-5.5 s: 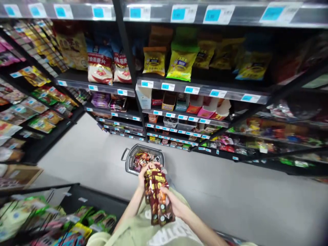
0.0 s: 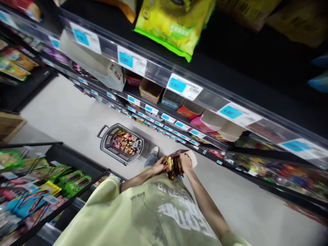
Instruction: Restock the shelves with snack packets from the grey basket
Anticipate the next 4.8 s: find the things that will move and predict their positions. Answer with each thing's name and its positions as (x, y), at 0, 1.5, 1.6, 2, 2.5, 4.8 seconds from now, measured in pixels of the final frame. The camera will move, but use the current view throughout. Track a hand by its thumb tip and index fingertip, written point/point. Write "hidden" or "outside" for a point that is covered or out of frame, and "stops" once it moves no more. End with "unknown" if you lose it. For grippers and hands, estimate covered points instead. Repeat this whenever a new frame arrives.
bunch of maroon snack packets: (174, 166) (171, 163) (172, 161) (178, 151) (183, 148) (191, 142)
white and maroon display carton: (187, 159) (178, 155) (179, 154) (184, 149) (184, 147) (192, 142)
right hand: (181, 157)/(180, 154) (179, 157)/(177, 155) (179, 156)/(177, 152) (175, 156)/(180, 146) (181, 156)/(183, 159) (191, 190)/(191, 188)

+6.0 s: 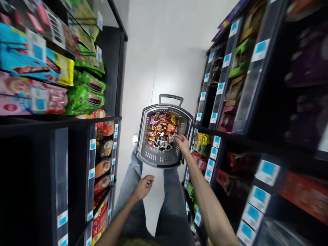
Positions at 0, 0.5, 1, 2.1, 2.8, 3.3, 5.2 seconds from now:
bunch of maroon snack packets: (160, 126) (161, 125) (160, 126) (162, 150) (154, 141) (153, 140) (140, 137)
left hand: (150, 182)/(153, 178) (164, 166)/(167, 164) (161, 161)/(163, 162) (159, 158)/(158, 155) (151, 142)/(150, 139) (149, 143)/(148, 139) (142, 140)/(139, 141)
right hand: (175, 139)/(177, 137) (161, 126)/(163, 128) (163, 123)/(164, 124) (164, 149)/(165, 148) (166, 142)/(168, 146) (164, 144)/(166, 148) (156, 137)/(159, 137)

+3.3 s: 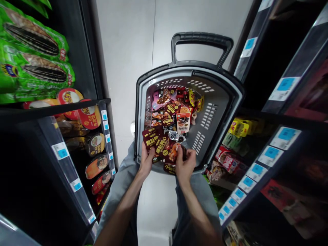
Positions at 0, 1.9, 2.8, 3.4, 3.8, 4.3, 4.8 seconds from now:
bunch of maroon snack packets: (160, 146) (132, 140) (136, 143) (140, 145) outside hidden hidden
left hand: (152, 147)/(149, 137) (137, 146)/(134, 145) (140, 151)/(136, 142) (143, 151)/(139, 140) outside/(137, 208) unknown
right hand: (181, 148)/(184, 154) (162, 128)/(166, 127) (158, 121)/(161, 122) (162, 122)/(161, 123) outside unknown

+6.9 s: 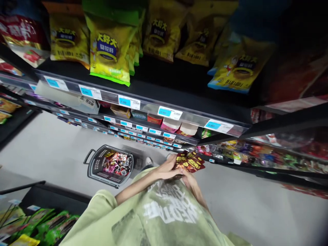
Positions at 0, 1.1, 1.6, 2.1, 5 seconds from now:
white and maroon display carton: hidden (175, 144) (165, 143) (167, 141) (180, 141)
bunch of maroon snack packets: (188, 163) (180, 145) (166, 141) (167, 140) (177, 141)
left hand: (182, 170)/(184, 157) (170, 142)/(171, 144) unknown

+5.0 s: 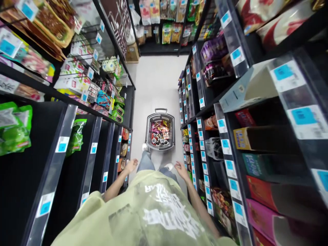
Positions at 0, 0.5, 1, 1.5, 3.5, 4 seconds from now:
bunch of black and white snack packets: (161, 142) (161, 142) (161, 142) (163, 144) (167, 143) (167, 134)
left hand: (142, 164)/(141, 163) (143, 140)/(146, 139) (158, 140)/(159, 135) (162, 145)/(163, 143) (162, 145)/(163, 146) (159, 143)/(161, 142)
right hand: (175, 164)/(176, 162) (161, 140)/(164, 139) (162, 142)/(161, 137) (166, 144)/(164, 144) (165, 138)/(166, 139) (167, 132)/(168, 134)

